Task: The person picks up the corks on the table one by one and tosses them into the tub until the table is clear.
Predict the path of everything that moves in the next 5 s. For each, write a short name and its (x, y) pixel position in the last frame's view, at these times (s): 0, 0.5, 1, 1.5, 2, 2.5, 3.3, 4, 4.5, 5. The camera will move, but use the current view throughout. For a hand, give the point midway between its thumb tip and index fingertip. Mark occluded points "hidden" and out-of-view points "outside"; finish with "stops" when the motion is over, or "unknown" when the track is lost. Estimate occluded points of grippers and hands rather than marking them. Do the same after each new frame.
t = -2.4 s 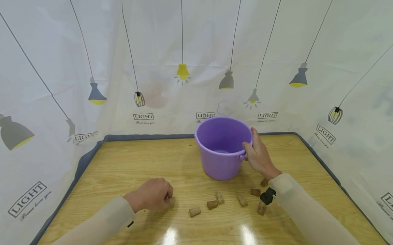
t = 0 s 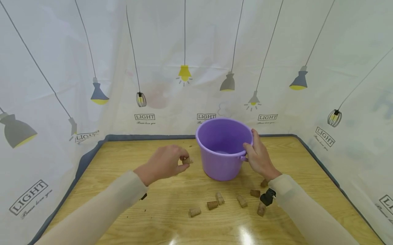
light tan cork: (187, 162) (193, 152) (197, 145) (203, 140) (207, 140) (211, 139) hidden hidden hidden hidden
left hand: (190, 163) (194, 154) (197, 150) (204, 144) (207, 143) (211, 142) (216, 140) (213, 140) (209, 143) (204, 147)

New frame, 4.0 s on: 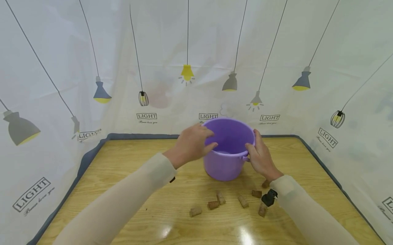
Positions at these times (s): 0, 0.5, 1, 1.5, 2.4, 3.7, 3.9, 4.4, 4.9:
left hand: (215, 140) (211, 143) (206, 146) (201, 152) (197, 162) (195, 178) (195, 182) (196, 191) (195, 204)

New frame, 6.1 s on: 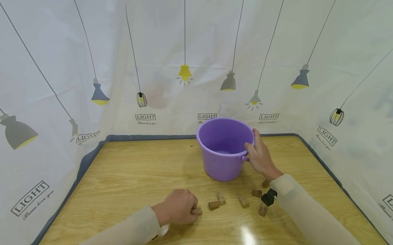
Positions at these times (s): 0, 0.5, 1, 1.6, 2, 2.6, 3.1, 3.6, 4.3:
tan cork: (196, 212) (197, 207) (201, 196) (206, 179) (210, 173) (212, 160) (214, 149) (217, 143) (220, 140)
left hand: (192, 209) (194, 205) (199, 194) (206, 180) (207, 175) (211, 161) (212, 152) (214, 145) (218, 143)

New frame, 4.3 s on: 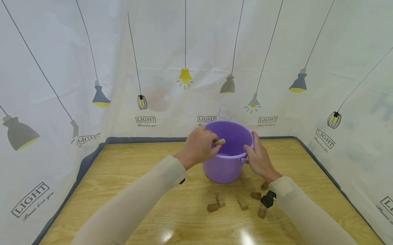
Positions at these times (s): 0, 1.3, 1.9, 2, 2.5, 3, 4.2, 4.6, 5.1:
tan cork: (220, 142) hidden (218, 153) stops
left hand: (217, 145) (218, 144) (214, 152) (214, 152) (213, 157) (212, 167) (213, 183) (213, 188) (211, 200)

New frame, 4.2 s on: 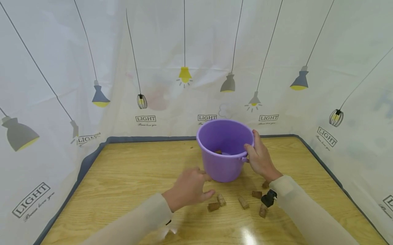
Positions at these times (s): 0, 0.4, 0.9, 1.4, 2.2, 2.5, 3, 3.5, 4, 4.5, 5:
dark brown cork: (214, 206) (214, 206) (214, 206) (214, 206) (214, 206) (213, 206) (214, 199) (217, 189) (219, 178) (221, 168) (221, 159)
left hand: (214, 183) (213, 187) (212, 199) (211, 204) (210, 203) (210, 203) (212, 198) (217, 188) (219, 177) (220, 169) (219, 159)

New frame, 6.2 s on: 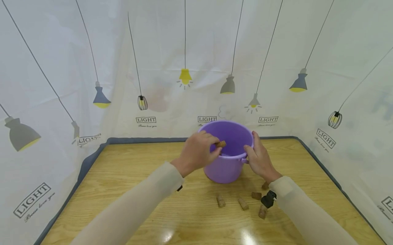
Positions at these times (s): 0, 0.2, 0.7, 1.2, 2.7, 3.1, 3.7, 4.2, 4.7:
left hand: (219, 145) (219, 145) (220, 144) (220, 144) (222, 163) (221, 168) (221, 177) (220, 184) (220, 187)

